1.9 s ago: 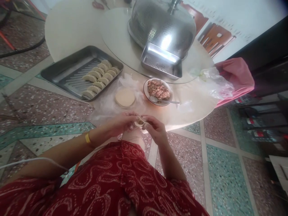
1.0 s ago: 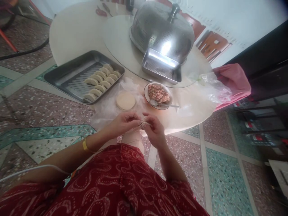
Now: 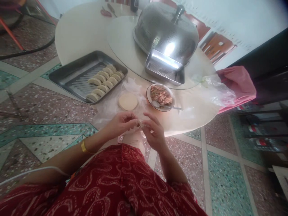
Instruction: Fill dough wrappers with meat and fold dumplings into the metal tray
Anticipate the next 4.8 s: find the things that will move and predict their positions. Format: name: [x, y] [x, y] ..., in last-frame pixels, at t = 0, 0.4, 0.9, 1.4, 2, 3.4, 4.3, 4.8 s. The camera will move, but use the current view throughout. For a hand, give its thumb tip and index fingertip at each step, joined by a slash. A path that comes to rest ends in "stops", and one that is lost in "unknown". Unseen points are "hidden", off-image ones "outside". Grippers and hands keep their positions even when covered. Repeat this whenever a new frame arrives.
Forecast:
pale crescent dumpling: [140, 125] [142, 124] [142, 124] [142, 123] [139, 120] [143, 118] [142, 118] [143, 114]
left hand: [140, 121]/[137, 124] [139, 125]/[139, 125] [139, 124]/[135, 125] [138, 123]/[138, 123] [139, 122]/[140, 117] [144, 117]/[144, 115] [147, 118]/[144, 117] [147, 114]/[145, 112]
right hand: [143, 127]/[140, 125] [142, 126]/[141, 119] [144, 124]/[141, 122] [142, 124]/[141, 122] [141, 124]/[140, 111] [152, 117]/[150, 118] [148, 115]/[147, 118] [151, 114]/[146, 112]

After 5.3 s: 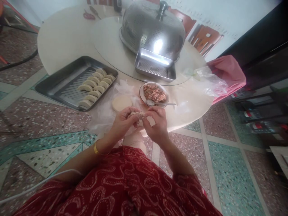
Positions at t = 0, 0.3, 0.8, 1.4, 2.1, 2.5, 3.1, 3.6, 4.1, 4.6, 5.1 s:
pale crescent dumpling: [137, 116] [137, 115] [138, 117] [139, 117] [142, 120] [143, 121] [142, 120] [142, 118] [143, 117] [143, 118] [145, 120]
left hand: [141, 114]/[139, 113] [141, 114]/[138, 113] [142, 118]/[140, 115] [144, 118]/[143, 114] [145, 121]/[146, 119] [145, 122]/[146, 121] [145, 121]/[145, 120] [146, 119]/[146, 117] [144, 116]/[142, 116] [146, 117]/[144, 117] [147, 119]/[146, 118]
right hand: [145, 117]/[143, 116] [144, 118]/[143, 115] [145, 116]/[144, 116] [146, 116]/[144, 116] [149, 122]/[148, 122] [149, 119]/[151, 121] [150, 119]/[146, 119] [151, 121]/[146, 119] [151, 121]/[150, 115] [150, 121]/[148, 121] [151, 122]/[151, 116]

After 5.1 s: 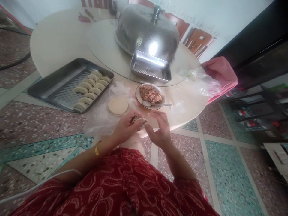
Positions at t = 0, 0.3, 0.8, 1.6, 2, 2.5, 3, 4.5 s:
pale crescent dumpling: [141, 121] [142, 120] [144, 123] [148, 134] [150, 138] [151, 138] [151, 137] [148, 137]
left hand: [143, 120]/[142, 119] [145, 120]/[143, 120] [148, 123]/[145, 122] [148, 135]/[149, 134] [151, 142]/[151, 144] [153, 146]/[153, 142] [150, 138]/[149, 139] [146, 137]/[148, 134]
right hand: [147, 123]/[147, 117] [148, 123]/[145, 119] [149, 123]/[146, 120] [154, 118]/[144, 112] [151, 119]/[143, 115] [157, 118]/[144, 116] [158, 118]/[144, 116] [156, 121]/[147, 114]

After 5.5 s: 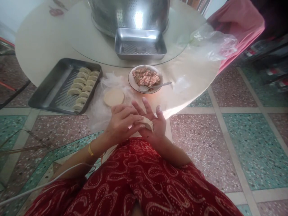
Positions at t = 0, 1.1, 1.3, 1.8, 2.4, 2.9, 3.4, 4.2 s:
left hand: [143, 123]/[142, 121] [141, 121]/[140, 121] [140, 120]/[138, 121] [136, 121]/[135, 120] [137, 121]/[135, 120] [137, 121]/[139, 118] [139, 122]/[142, 120] [144, 124]/[144, 124]

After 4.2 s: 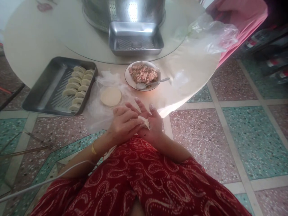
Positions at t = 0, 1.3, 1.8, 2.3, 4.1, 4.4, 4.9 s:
pale crescent dumpling: [144, 122] [149, 126] [150, 126] [145, 123] [137, 123] [111, 118] [58, 107]
left hand: [143, 123]/[143, 123] [149, 131]/[147, 125] [151, 130]/[149, 127] [142, 124]/[141, 121] [132, 126]/[136, 115] [124, 127]/[132, 121] [56, 108]/[63, 103]
right hand: [149, 104]/[136, 100] [148, 106]/[135, 102] [150, 105]/[137, 101] [152, 104]/[139, 100] [144, 104]/[131, 99] [128, 108]/[116, 103] [100, 97]/[86, 98]

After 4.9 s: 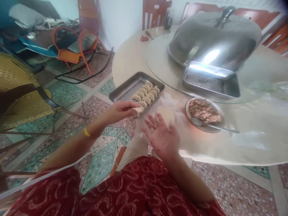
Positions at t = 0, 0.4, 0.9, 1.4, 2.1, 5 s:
pale crescent dumpling: [139, 110] [133, 103] [135, 101] [134, 100] [134, 101] hidden
left hand: [139, 112]/[141, 109] [133, 103]/[135, 103] [134, 101]/[137, 102] [134, 97]/[135, 98] [134, 96]/[136, 97] unknown
right hand: [170, 119]/[158, 113] [194, 122]/[180, 113] [196, 120]/[184, 110] [201, 122]/[187, 112] [207, 124]/[192, 113] unknown

